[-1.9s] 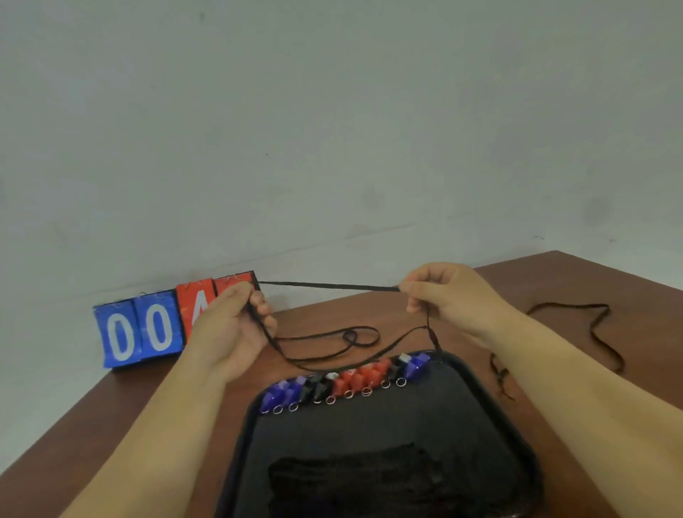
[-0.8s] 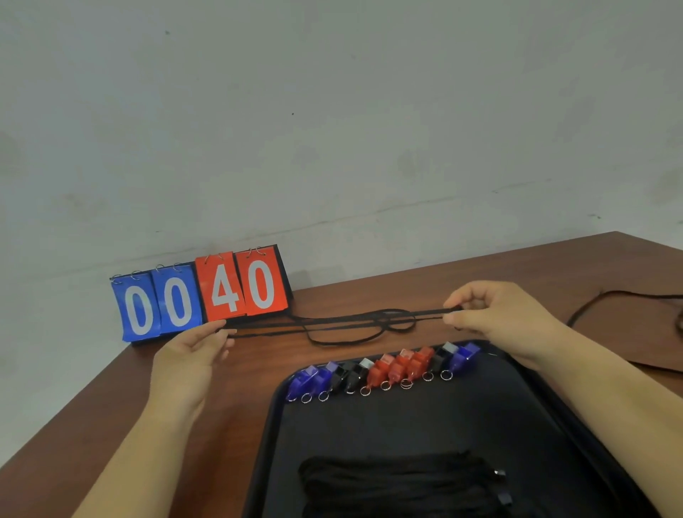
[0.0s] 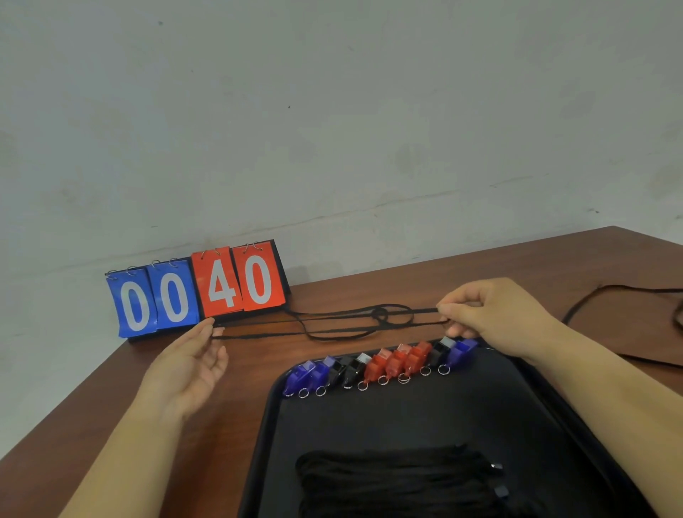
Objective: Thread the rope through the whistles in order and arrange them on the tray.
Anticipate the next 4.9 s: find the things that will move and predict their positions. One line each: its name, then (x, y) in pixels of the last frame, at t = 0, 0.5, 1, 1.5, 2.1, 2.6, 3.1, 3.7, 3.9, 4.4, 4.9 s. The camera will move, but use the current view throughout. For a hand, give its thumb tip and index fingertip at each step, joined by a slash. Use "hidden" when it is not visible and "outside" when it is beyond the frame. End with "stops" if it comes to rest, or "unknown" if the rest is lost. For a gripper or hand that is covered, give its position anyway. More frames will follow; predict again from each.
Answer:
black lanyard rope: (331, 323) (330, 318) (326, 314) (320, 317) (313, 423) (337, 428) (353, 427) (370, 397) (372, 371) (381, 424) (383, 424)
left hand: (215, 325)/(217, 317) (214, 319)/(209, 310) (201, 321)/(202, 305) (192, 319)/(192, 312) (271, 317)/(270, 305) (356, 348)/(363, 332) (378, 363)/(371, 350) (344, 376)/(350, 360) (320, 385)/(327, 378) (322, 429)/(329, 429) (346, 407)/(351, 413)
right hand: (442, 307)/(439, 308) (455, 303)/(452, 304) (451, 300)/(448, 302) (445, 304)/(444, 306) (420, 361)/(418, 359) (408, 368)/(407, 351) (398, 374)/(399, 357) (418, 354)/(426, 354) (433, 367)/(440, 366) (437, 408)/(442, 402) (424, 396)/(419, 399)

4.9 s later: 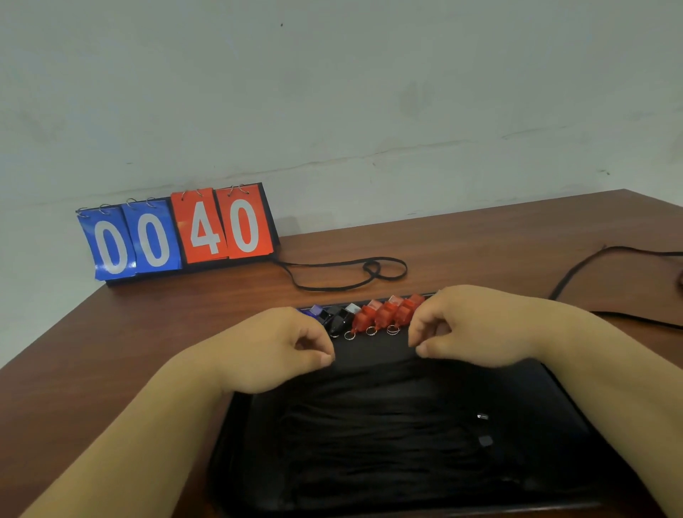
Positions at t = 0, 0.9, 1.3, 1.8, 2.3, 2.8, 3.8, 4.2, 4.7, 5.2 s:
black lanyard rope: (369, 374) (371, 389) (362, 385) stops
black lanyard rope: (619, 281) (619, 281) (619, 281) (619, 281) (664, 261) (454, 205) (354, 260) (349, 262) (336, 269) (334, 326)
left hand: (331, 355)/(336, 362) (334, 383)/(341, 384) (338, 334)/(341, 337) (520, 290)/(523, 274) (559, 296)/(545, 301) (340, 197)/(347, 198) (224, 263)/(222, 255) (224, 266)/(219, 259) (212, 268)/(211, 259) (243, 238)/(244, 241)
right hand: (414, 347)/(409, 350) (422, 367)/(420, 370) (423, 321)/(427, 322) (595, 316)/(590, 299) (599, 303)/(607, 304) (528, 214)/(529, 215) (477, 262)/(469, 257) (476, 266)/(468, 260) (461, 280)/(455, 274) (444, 297)/(438, 292)

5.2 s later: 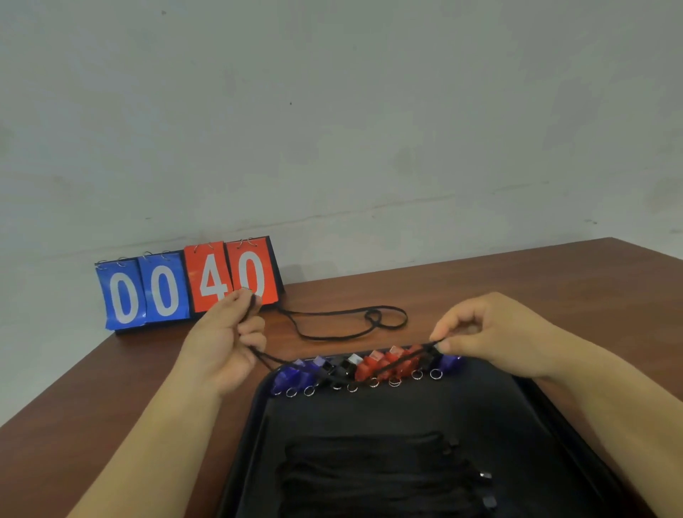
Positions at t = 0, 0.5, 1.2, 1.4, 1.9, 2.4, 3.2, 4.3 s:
black lanyard rope: (336, 379) (330, 418) (342, 414) (347, 411) (354, 412) (367, 405) (370, 394) (367, 423)
left hand: (252, 293)/(253, 295) (310, 319)/(305, 342) (339, 334)/(347, 333) (343, 338)/(360, 335) (367, 352)/(373, 355) (381, 356)/(385, 356) (366, 364)/(371, 349) (308, 418)/(316, 424)
right hand: (441, 349)/(435, 344) (432, 357)/(430, 348) (417, 364)/(408, 328) (411, 377)/(398, 339) (402, 378)/(395, 341) (396, 381)/(396, 348) (411, 355)/(416, 346) (418, 412)/(424, 416)

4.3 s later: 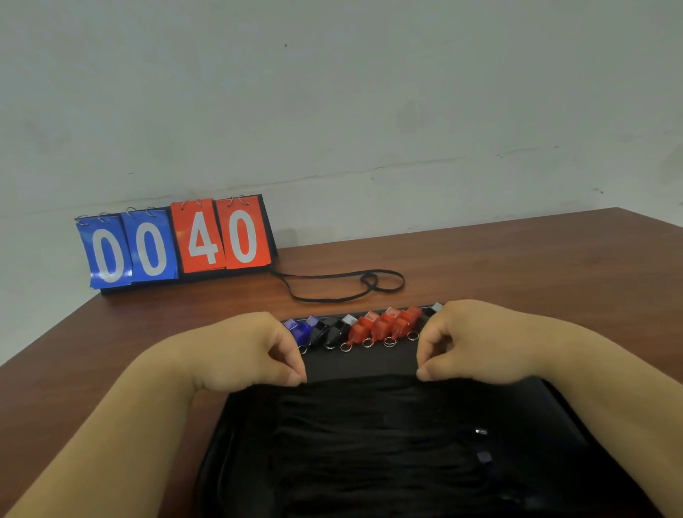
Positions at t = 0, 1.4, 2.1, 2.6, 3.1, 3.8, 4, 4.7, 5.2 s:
black lanyard rope: (341, 285) (341, 285) (316, 236) (340, 265) (344, 279) (331, 290) (331, 282) (334, 262) (310, 269)
left hand: (300, 376)/(308, 382) (319, 290)/(324, 274) (207, 226)/(214, 227) (211, 278)/(219, 264) (236, 303)/(240, 297) (226, 314)/(233, 308) (217, 301)/(227, 291) (205, 290)/(202, 277) (169, 269)/(171, 261)
right hand: (414, 371)/(420, 375) (403, 272)/(394, 261) (429, 223)/(415, 223) (461, 240)/(457, 232) (459, 240)/(459, 244) (436, 268)/(435, 271) (447, 255)/(450, 268) (470, 241)/(467, 245) (447, 268)/(444, 272)

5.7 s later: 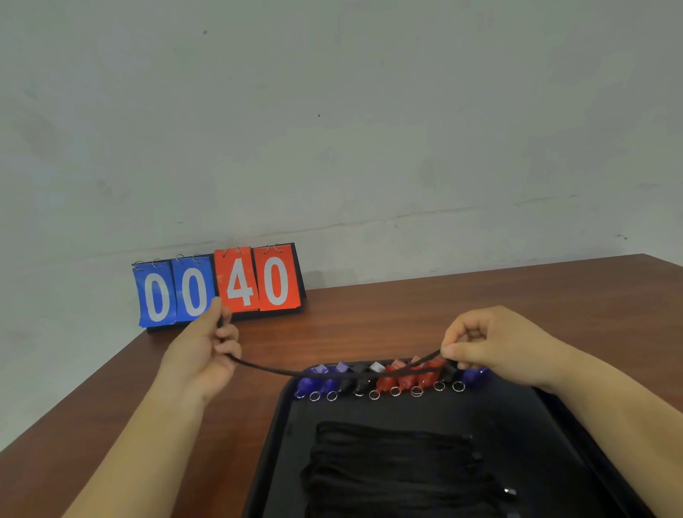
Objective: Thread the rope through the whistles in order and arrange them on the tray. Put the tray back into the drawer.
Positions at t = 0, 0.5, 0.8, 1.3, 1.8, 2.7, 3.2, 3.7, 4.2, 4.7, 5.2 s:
black lanyard rope: (329, 375) (355, 410) (357, 409) (373, 405) (377, 403) (388, 397) (389, 417) (395, 435) (392, 432) (389, 428) hidden
black plastic tray: (425, 451) (425, 451) (425, 451) (425, 451) (425, 451) (425, 451) (425, 451) (425, 451) (425, 451) (427, 494) outside
left hand: (220, 298)/(227, 303) (333, 304)/(350, 291) (353, 340)/(365, 335) (391, 369)/(387, 365) (394, 369)/(386, 364) (326, 398)/(329, 398) (329, 408)/(330, 419) (338, 415)/(329, 425) (336, 414)/(336, 416) (283, 447)/(279, 405) outside/(239, 490)
right hand: (445, 355)/(448, 357) (442, 353)/(443, 351) (427, 371)/(425, 352) (411, 388)/(408, 360) (409, 380)/(412, 365) (455, 397)/(458, 390) (448, 414)/(453, 415) (458, 429)/(463, 430) (456, 427)/(450, 411) (533, 458)/(535, 407) outside/(583, 467)

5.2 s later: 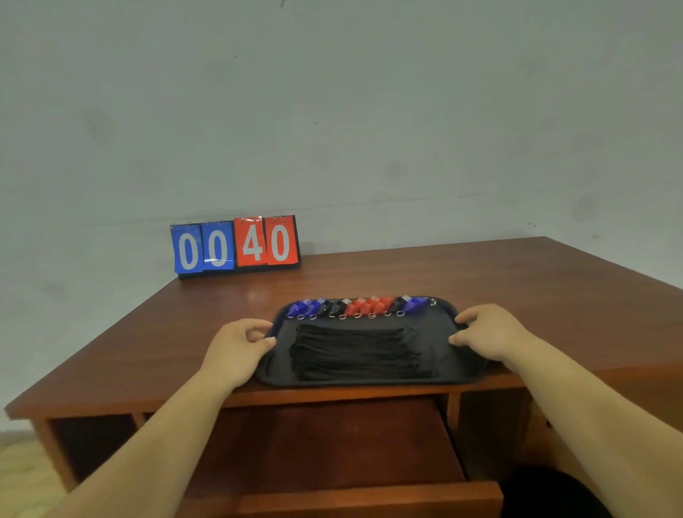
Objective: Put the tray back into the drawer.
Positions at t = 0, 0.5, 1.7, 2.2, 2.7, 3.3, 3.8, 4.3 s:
black plastic tray: (369, 341) (324, 404) (290, 505) (298, 484) (295, 496) (293, 464) (297, 448) (288, 462)
left hand: (272, 343)/(274, 330) (189, 411)/(201, 379) (151, 503)/(169, 490) (182, 488)/(182, 466) outside/(199, 469) (208, 501)/(194, 458) (227, 472)/(207, 459) (245, 478)/(222, 424)
right hand: (449, 340)/(457, 322) (430, 391)/(431, 356) (408, 499)/(404, 469) (392, 480)/(397, 451) outside/(370, 466) (372, 509)/(370, 457) (363, 468)/(371, 442) (339, 469)/(348, 418)

